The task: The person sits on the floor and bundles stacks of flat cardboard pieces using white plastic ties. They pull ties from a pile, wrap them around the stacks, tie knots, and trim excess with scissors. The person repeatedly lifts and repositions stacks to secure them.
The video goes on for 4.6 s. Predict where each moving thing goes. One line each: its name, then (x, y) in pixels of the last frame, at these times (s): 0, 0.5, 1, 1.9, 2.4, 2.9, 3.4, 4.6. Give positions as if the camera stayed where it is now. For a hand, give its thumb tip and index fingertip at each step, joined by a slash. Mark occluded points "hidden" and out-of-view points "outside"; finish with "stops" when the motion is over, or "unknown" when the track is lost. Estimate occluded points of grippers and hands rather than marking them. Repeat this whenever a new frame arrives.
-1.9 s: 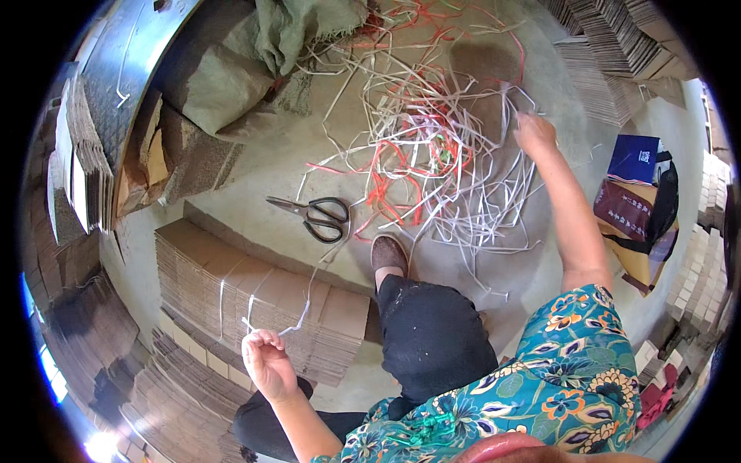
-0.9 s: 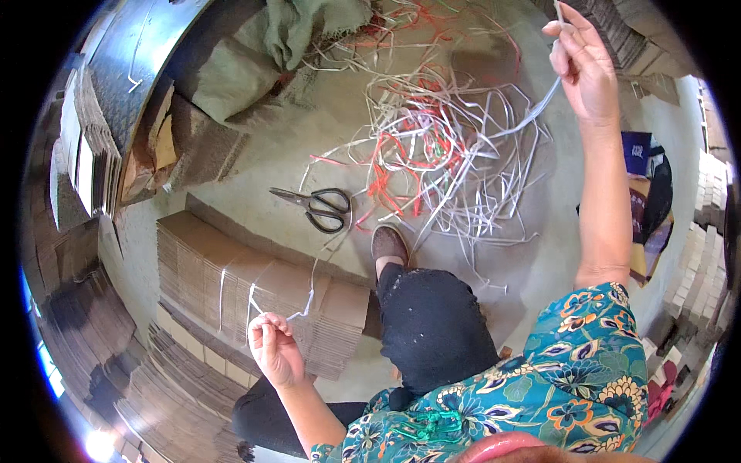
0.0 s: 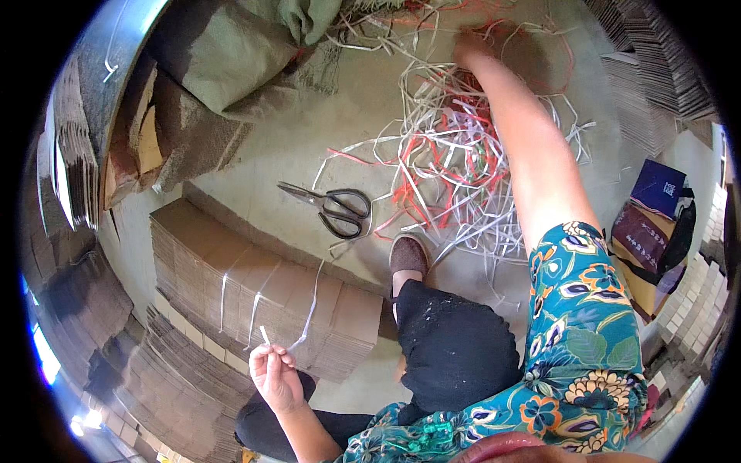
long knotted white plastic tie: (316, 287) (325, 280) (332, 301) (336, 288) (338, 297) (347, 278) (353, 277) (353, 275)
tangle of white and red plastic ties: (457, 156) (471, 159) (480, 161) (465, 162) (484, 169) (484, 161) stops
left hand: (270, 356)/(266, 350) (277, 345)/(272, 338) (285, 362)/(280, 355) (299, 340)/(296, 333) (302, 353)/(298, 347) (313, 331)/(311, 325) (327, 325)/(327, 318) (334, 320)/(334, 313)
right hand: (456, 47)/(455, 34) (505, 22)/(504, 13) (565, 38)/(556, 26) (443, 69)/(448, 67) (483, 151)/(481, 121) (527, 61)/(527, 50) (533, 55)/(534, 48) (548, 57)/(554, 41)

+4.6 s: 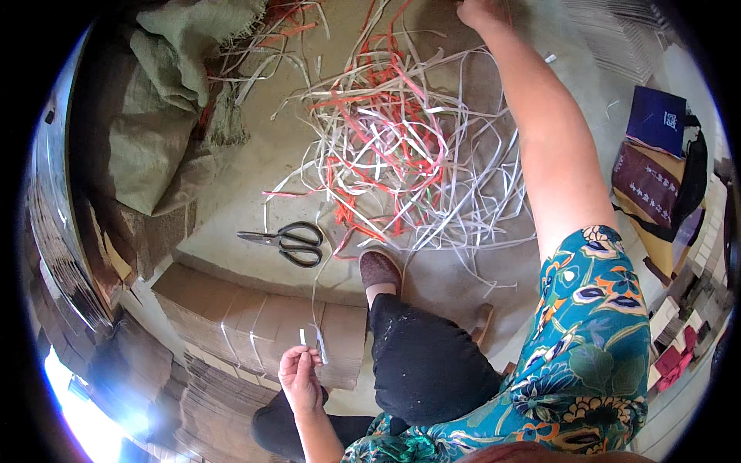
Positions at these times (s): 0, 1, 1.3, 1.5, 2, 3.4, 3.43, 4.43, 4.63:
long knotted white plastic tie: (314, 310) (274, 353) (210, 402) (237, 455) (304, 445) (336, 435) (336, 435) (331, 433) (343, 431)
short white plastic tie: hidden (482, 194) (437, 189) (287, 289) (249, 430) (283, 428) (283, 428) (292, 427) (293, 426)
left hand: (305, 355)/(304, 348) (236, 421)/(226, 416) outside outside (259, 444)/(244, 427) (279, 429)/(287, 426) (279, 429)/(287, 426) (285, 431)/(285, 427) (289, 425)/(289, 418)
right hand: outside (512, 189)/(505, 172) (455, 197)/(440, 182) (334, 301)/(319, 291) (263, 426)/(260, 420) (292, 424)/(281, 434) (293, 424)/(283, 434) (280, 425)/(283, 424) (291, 426)/(288, 426)

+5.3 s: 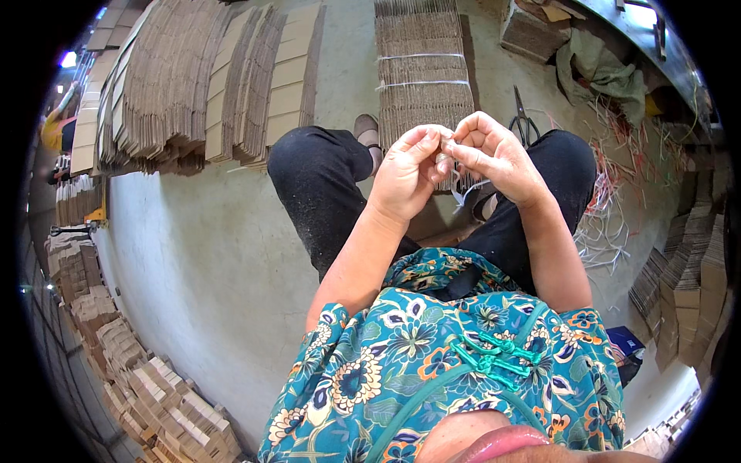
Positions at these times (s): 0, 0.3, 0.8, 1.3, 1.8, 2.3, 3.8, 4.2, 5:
long knotted white plastic tie: (461, 199) (455, 196) (456, 168) (476, 183) (377, 154) hidden hidden hidden hidden
short white plastic tie: (449, 144) (453, 150) (451, 137) (466, 143) (290, 81) (275, 27) hidden hidden hidden
tied cardboard bundle: (423, 81) (423, 81) (423, 81) (423, 81) (423, 81) (423, 81) outside hidden hidden
left hand: (433, 133)/(447, 134) (440, 146)/(447, 139) (442, 138)/(443, 134) (451, 150)/(450, 150) (228, 97)/(228, 94) (295, 64)/(301, 67) outside unknown
right hand: (457, 141)/(454, 143) (459, 150)/(457, 148) (459, 136)/(456, 139) (480, 133)/(482, 131) (462, 88)/(472, 89) (486, 96)/(488, 101) unknown

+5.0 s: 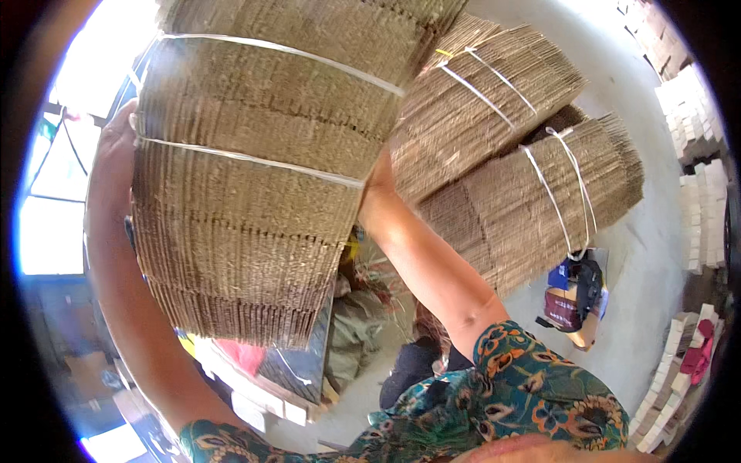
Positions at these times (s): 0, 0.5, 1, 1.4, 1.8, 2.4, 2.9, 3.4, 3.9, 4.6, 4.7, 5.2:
long knotted white plastic tie: hidden hidden hidden hidden (292, 143) (333, 197) (389, 341) (406, 367) (362, 392) (384, 399) (387, 390) (380, 383)
short white plastic tie: hidden hidden hidden hidden (367, 75) (314, 168) (358, 302) (325, 389) (345, 461) (369, 461) (370, 450) (385, 423)
tied cardboard bundle: (272, 150) (366, 31) (399, 52) (390, 67) (382, 65) (372, 70) (337, 77) hidden hidden hidden hidden hidden
small wooden stool: hidden hidden hidden hidden hidden hidden hidden (513, 397) (513, 397) (513, 397) (513, 397) (495, 404)
left hand: (137, 110)/(149, 102) outside (335, 56)/(338, 59) (215, 68)/(228, 65) (337, 118)/(343, 112) (319, 205)/(327, 208) (380, 339)/(385, 335) (353, 416)/(362, 409) outside (378, 456)/(380, 452) (381, 445)/(384, 441) (397, 426)/(403, 425)
right hand: (382, 107)/(343, 107) (444, 27)/(429, 38) (491, 89)/(491, 77) (392, 85)/(409, 76) (385, 97)/(390, 89) (362, 65)/(360, 47) (392, 91)/(387, 75) (398, 380)/(398, 379) (352, 398)/(350, 395) (372, 367)/(371, 362) (380, 360)/(374, 356) (472, 393)/(469, 389)

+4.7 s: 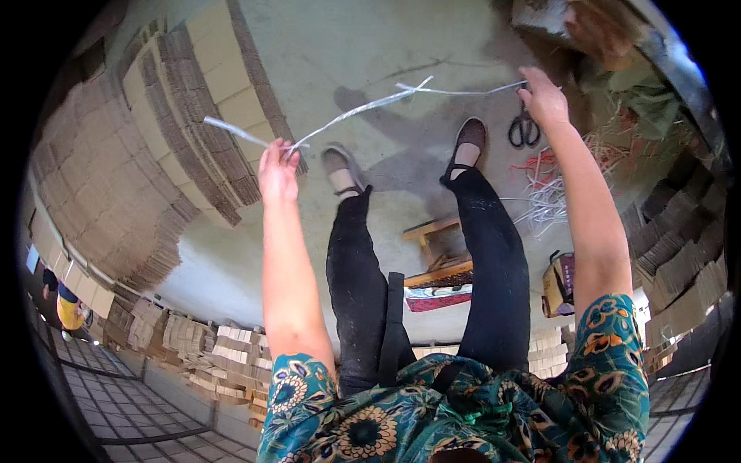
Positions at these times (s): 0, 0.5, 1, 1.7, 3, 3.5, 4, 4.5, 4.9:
short white plastic tie: (237, 131) (301, 111) stops
long smooth white plastic tie: hidden hidden hidden (547, 165) (527, 18) (479, 151) (497, 42) (299, 93) (299, 93)
small wooden stool: (440, 264) (436, 264) (408, 246) (404, 232) stops
thin stack of flat cardboard: (237, 81) (237, 81) (237, 81) (237, 81) (237, 81) (237, 81) (237, 81) (237, 81) (233, 136)
left hand: (272, 145)/(281, 142) (313, 133)/(312, 137) (319, 133)/(317, 129) (306, 104)/(303, 88) (234, 80)/(235, 80) (217, 73)/(217, 73) (269, 57)/(264, 55) (254, 144)/(241, 135) (255, 146)/(242, 140)
right hand: (526, 92)/(527, 78) (458, 237)/(455, 225) (404, 257)/(404, 253) (535, 155)/(540, 158) unknown

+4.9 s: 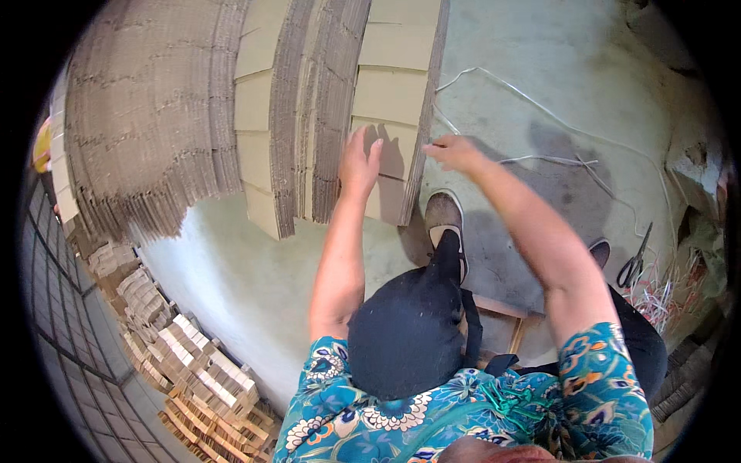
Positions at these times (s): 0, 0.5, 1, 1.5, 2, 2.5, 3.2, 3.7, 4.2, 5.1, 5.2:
thin stack of flat cardboard: (396, 98) (398, 97) (312, 33) (278, 79) (290, 114) (289, 126) (306, 121) (171, 137) (222, 76) (336, 5) outside
thick stack of flat cardboard: (295, 110) (295, 110) (295, 110) (295, 110) (295, 110) (297, 108) (361, 86) outside outside (704, 233) (699, 215)
left hand: (380, 143)/(365, 127) (386, 131)/(374, 114) (286, 138)/(266, 107) (252, 122)/(242, 108) (246, 82)/(230, 77) (245, 83)/(227, 87) (255, 125)/(258, 118) (169, 85)/(182, 78) (272, 26)/(267, 29) outside (505, 34)/(482, 12)
right hand: (423, 155)/(437, 146) (391, 123)/(416, 117) (295, 128)/(333, 108) (323, 114)/(337, 117) (374, 97)/(391, 110) (366, 102)/(389, 112) (413, 139)/(414, 132) outside outside (677, 196)/(696, 178) (652, 186)/(672, 169)

